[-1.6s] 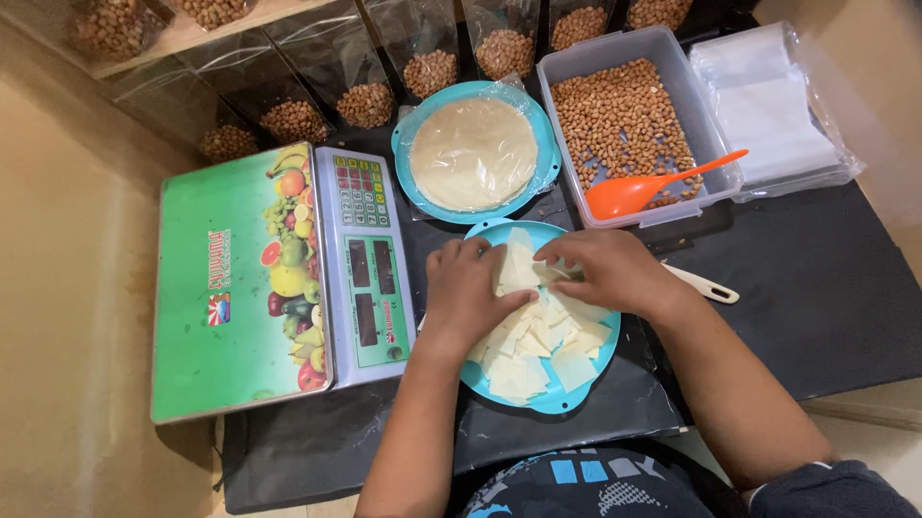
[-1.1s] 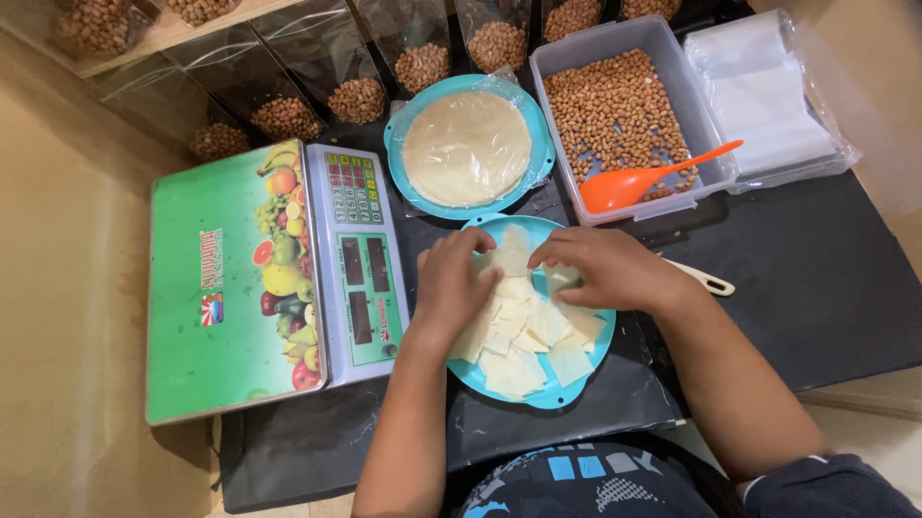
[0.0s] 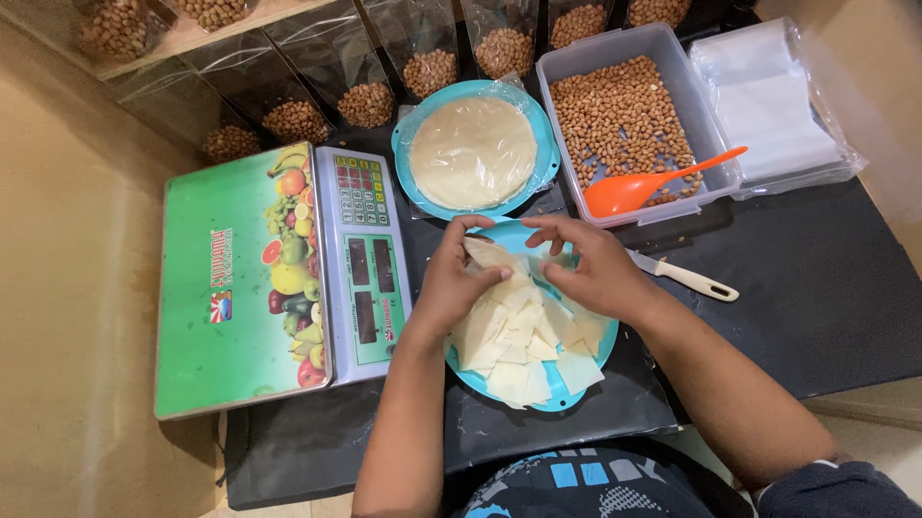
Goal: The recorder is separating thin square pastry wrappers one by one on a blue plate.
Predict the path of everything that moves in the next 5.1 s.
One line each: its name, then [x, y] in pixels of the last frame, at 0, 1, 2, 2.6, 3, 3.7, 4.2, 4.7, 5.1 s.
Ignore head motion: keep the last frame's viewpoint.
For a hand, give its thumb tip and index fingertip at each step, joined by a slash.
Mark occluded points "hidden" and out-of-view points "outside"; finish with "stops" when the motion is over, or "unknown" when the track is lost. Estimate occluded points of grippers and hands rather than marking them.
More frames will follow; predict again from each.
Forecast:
pile of square pastry wrappers: [524, 325] [531, 330] [531, 330] [531, 330] [526, 316] [532, 274] [527, 277] stops
thin square pastry wrapper: [493, 258] [522, 249] [522, 243] [484, 255] [484, 255] hidden hidden hidden hidden
left hand: [509, 275]/[491, 229] [513, 256]/[480, 212] [504, 250]/[504, 241] [489, 253]/[457, 213] [534, 395]/[524, 310] [525, 308]/[522, 278] [512, 289]/[512, 271] [500, 282]/[494, 246] [490, 282]/[491, 246]
right hand: [543, 270]/[524, 220] [545, 248]/[546, 249] [551, 251]/[544, 237] [551, 254]/[554, 226] [591, 385]/[565, 352] [561, 323]/[556, 295] [557, 324]/[543, 304] [545, 322]/[550, 300] [551, 316]/[552, 301]

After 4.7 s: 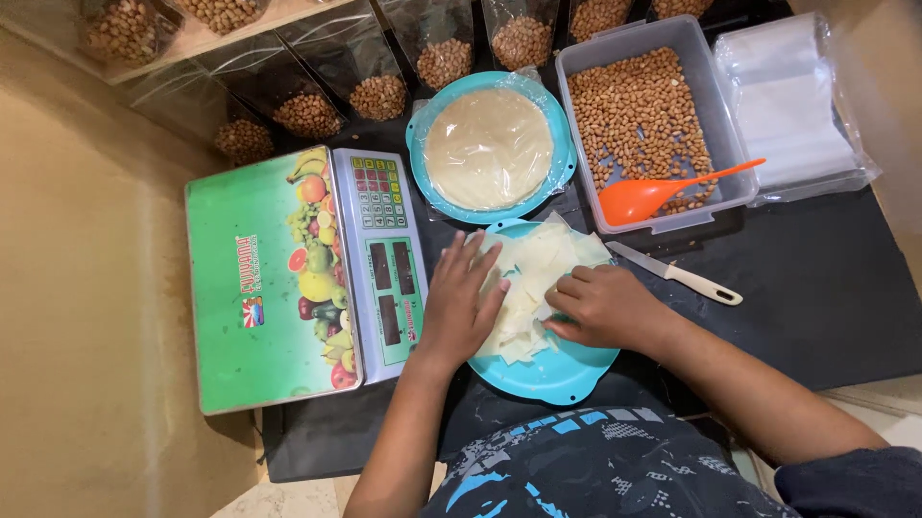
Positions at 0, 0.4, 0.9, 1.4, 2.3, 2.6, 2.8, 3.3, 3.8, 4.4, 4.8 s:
pile of square pastry wrappers: [530, 285] [530, 283] [539, 289] [538, 316] [532, 303] [535, 301] [536, 302] [537, 296] [539, 320] [525, 356] [545, 345]
small stack of square pastry wrappers: hidden hidden hidden [539, 263] [486, 269] [477, 273] [473, 268] [468, 275] [456, 263] [433, 274] [395, 313]
left hand: [506, 286]/[500, 249] [495, 282]/[496, 244] [504, 308]/[509, 285] [548, 290]/[526, 244] [493, 274]/[486, 272] [484, 280]/[479, 277] [480, 275]/[475, 273] [473, 279]/[469, 277] [461, 275]/[454, 268] [433, 282]/[424, 284] [404, 322]/[388, 324]
right hand: [550, 323]/[555, 302] [556, 315]/[557, 301] [583, 254]/[586, 254] [570, 255]/[565, 259] [589, 290]/[565, 252] [608, 286]/[583, 263] [601, 278]/[572, 261] [605, 292]/[589, 262] [608, 286]/[589, 259] [543, 318]/[529, 301] [443, 360]/[437, 329]

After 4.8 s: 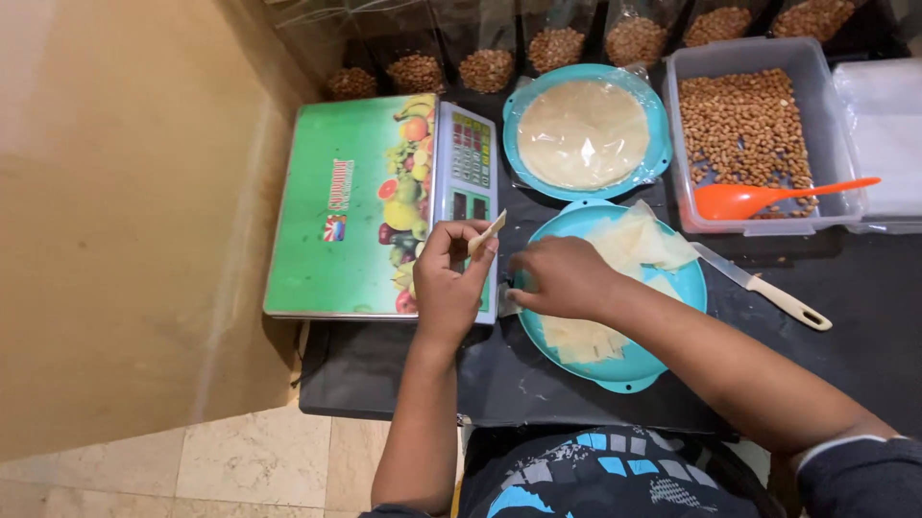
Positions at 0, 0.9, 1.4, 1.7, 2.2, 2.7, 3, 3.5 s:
small stack of square pastry wrappers: [488, 232] [629, 227] [629, 207] [634, 211] [615, 218] [620, 213] [615, 205] [620, 220]
left hand: [495, 241]/[480, 241] [609, 216]/[601, 214] [626, 245]/[620, 217] [618, 233]/[614, 223] [612, 237]/[608, 209] [602, 222]/[604, 217] [595, 221]/[590, 216] [600, 217]/[607, 223]
right hand: [512, 297]/[511, 270] [639, 230]/[643, 214] [635, 224]/[634, 225] [641, 228]/[640, 225] [625, 237]/[630, 229] [640, 221]/[649, 213] [628, 235]/[643, 212] [633, 227]/[646, 199]

